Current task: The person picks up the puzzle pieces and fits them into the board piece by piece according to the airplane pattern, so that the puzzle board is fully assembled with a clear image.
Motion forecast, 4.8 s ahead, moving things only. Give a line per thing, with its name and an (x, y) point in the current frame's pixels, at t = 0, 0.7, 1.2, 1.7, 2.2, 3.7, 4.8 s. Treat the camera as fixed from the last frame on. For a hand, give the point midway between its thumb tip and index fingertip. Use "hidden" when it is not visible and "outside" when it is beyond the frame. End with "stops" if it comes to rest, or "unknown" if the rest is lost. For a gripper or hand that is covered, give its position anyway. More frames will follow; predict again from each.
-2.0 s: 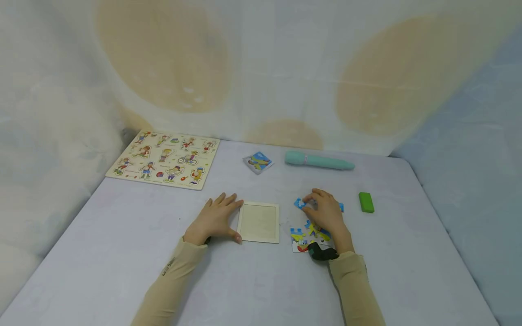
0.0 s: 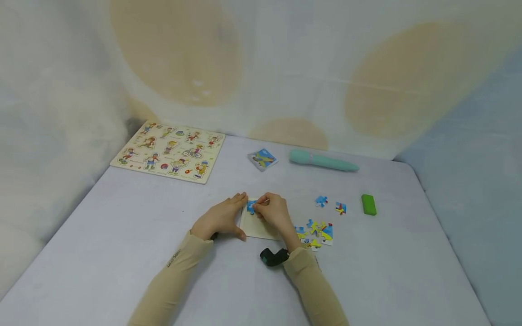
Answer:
blue sky edge puzzle piece: (321, 201) (321, 201) (321, 201) (321, 201) (321, 201) (321, 202) (270, 204)
right hand: (256, 206) (253, 206) (263, 198) (300, 189) (321, 189) (322, 198) (276, 199)

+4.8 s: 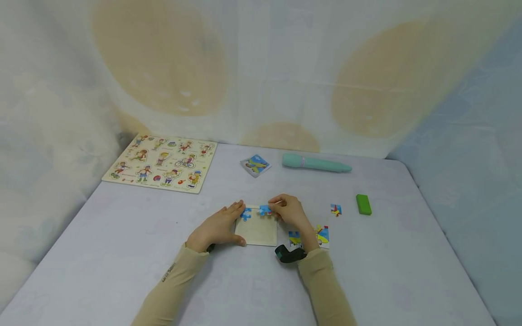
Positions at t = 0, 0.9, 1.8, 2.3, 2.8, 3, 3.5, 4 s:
right hand: (270, 205) (263, 207) (262, 207) (262, 207) (287, 196) (299, 194) (322, 195) (332, 201)

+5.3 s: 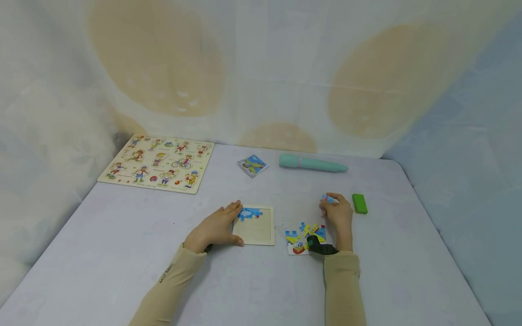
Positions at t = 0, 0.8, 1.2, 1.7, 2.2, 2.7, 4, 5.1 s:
red airplane tail puzzle piece: (329, 200) (306, 202) (292, 207) (283, 210) (276, 212) (269, 215) stops
right hand: (326, 197) (308, 197) (295, 201) (286, 206) (278, 208) (270, 208) (266, 209) (293, 215)

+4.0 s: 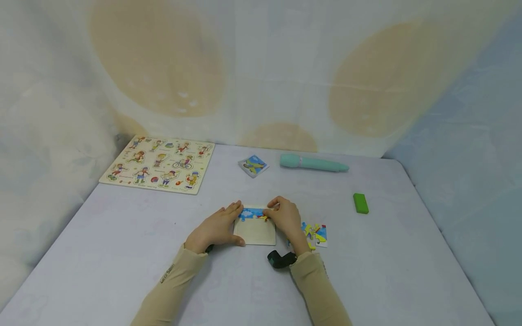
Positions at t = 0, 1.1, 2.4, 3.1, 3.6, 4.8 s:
blue and yellow airplane nose puzzle piece: (293, 236) (293, 236) (295, 235) (294, 227) (281, 223) (257, 223)
right hand: (267, 209) (294, 215) (296, 237) (295, 228) (281, 223) (258, 222)

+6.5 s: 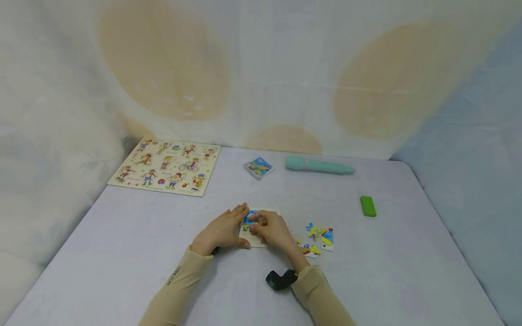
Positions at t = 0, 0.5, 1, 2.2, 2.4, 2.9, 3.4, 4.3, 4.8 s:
yellow airplane body puzzle piece: (314, 231) (314, 231) (314, 231) (314, 231) (314, 231) (314, 231) (314, 231) (311, 230) (299, 223)
right hand: (250, 224) (250, 224) (251, 223) (300, 221) (306, 222) (316, 228) (316, 231) (315, 229) (303, 219)

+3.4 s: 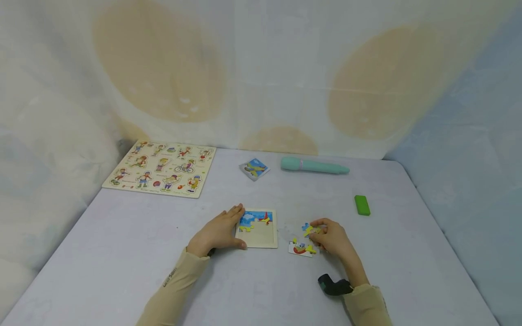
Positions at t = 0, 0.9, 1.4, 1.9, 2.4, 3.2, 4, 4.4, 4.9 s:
yellow airplane body puzzle piece: (309, 230) (307, 230) (295, 223) (276, 215) (265, 219) (256, 227) stops
right hand: (312, 231) (311, 229) (298, 219) (281, 210) (269, 214) (262, 219) (261, 219) (274, 212) (296, 213)

